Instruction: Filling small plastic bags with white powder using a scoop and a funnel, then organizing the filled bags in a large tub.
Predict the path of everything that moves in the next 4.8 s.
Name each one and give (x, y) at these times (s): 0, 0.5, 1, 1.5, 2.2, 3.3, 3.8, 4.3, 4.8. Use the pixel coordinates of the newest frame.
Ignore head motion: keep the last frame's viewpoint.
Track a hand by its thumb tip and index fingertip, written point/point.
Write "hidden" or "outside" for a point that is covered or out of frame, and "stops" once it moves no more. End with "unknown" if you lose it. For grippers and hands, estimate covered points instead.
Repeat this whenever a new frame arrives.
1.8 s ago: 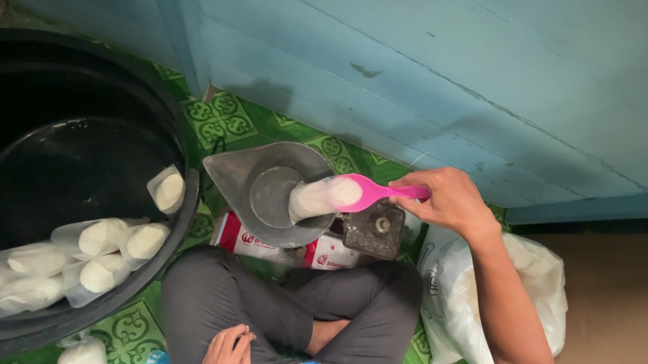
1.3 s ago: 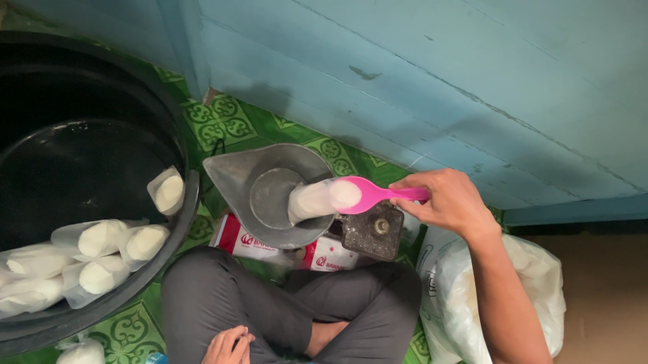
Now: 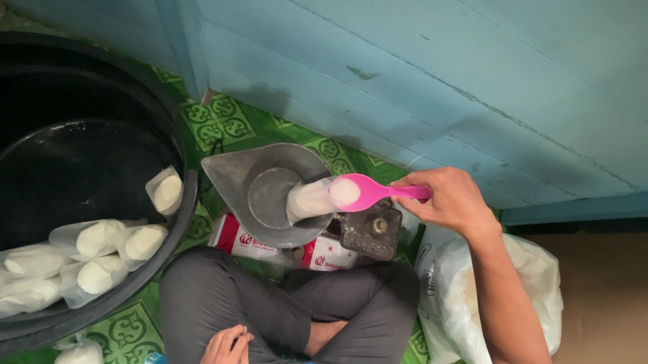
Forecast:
pink plastic spoon: (372, 192) (371, 192) (373, 191) (374, 191) (371, 191) (358, 192) (361, 191) (425, 210) (442, 260)
small clear bag of white powder: (309, 200) (309, 200) (309, 200) (309, 200) (309, 200) (309, 200) (309, 200) (309, 200) (326, 196)
left hand: (245, 342)/(249, 339) (244, 341)/(248, 338) (245, 340)/(248, 338) (245, 339)/(247, 339) (246, 339)/(247, 337) (245, 337)/(247, 336) (242, 336)/(246, 333) (301, 270)/(307, 258) (350, 213)/(346, 213)
right hand: (403, 198)/(402, 185) (402, 199)/(402, 185) (402, 198)/(404, 186) (403, 197)/(406, 185) (400, 198)/(403, 187) (386, 200)/(384, 193) (387, 205)/(386, 196) (445, 240)/(446, 228) (459, 293)/(460, 283)

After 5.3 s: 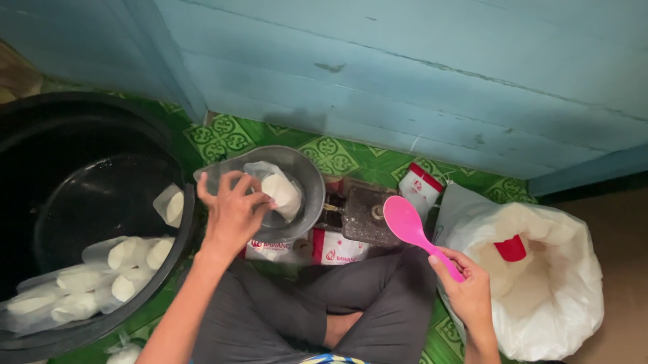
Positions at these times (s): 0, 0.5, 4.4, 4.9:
pink plastic spoon: (415, 233) (422, 234) (498, 280) (513, 281)
small clear bag of white powder: (276, 190) (312, 185) (278, 195) (278, 195)
left hand: (270, 204)/(269, 202) (302, 204)/(307, 205) unknown
right hand: (434, 263)/(435, 252) (440, 266)/(443, 254) (507, 311)/(495, 308) (525, 314)/(514, 311)

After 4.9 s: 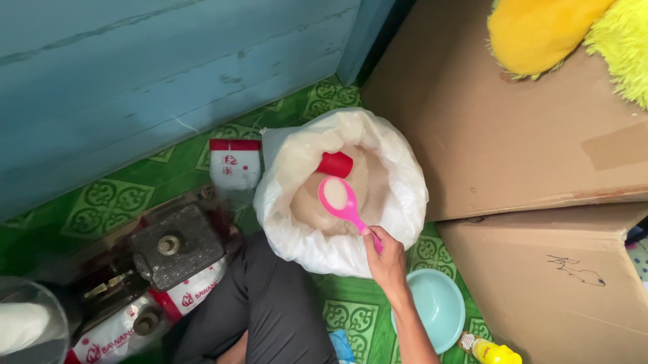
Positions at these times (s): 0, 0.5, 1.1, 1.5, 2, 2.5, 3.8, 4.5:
pink plastic spoon: (345, 206) (307, 222) (49, 316) outside outside outside outside outside
right hand: (367, 233)/(361, 233) (341, 250)/(343, 239) (104, 316)/(92, 288) outside outside outside outside outside

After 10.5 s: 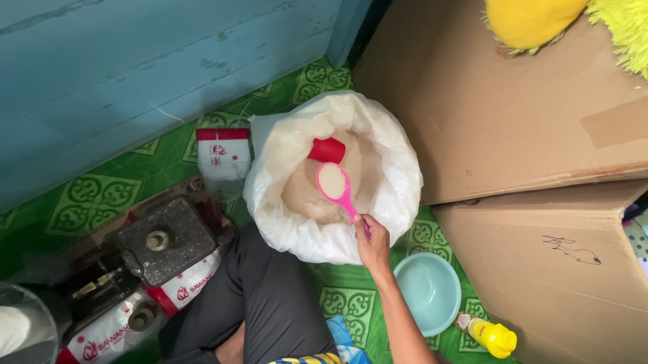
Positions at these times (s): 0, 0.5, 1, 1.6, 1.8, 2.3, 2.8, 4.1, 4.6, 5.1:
pink plastic spoon: (339, 192) (327, 200) (228, 232) outside outside outside outside outside stops
right hand: (358, 218)/(350, 225) (355, 229)/(349, 235) (273, 255)/(275, 238) (3, 332)/outside outside outside outside outside outside outside

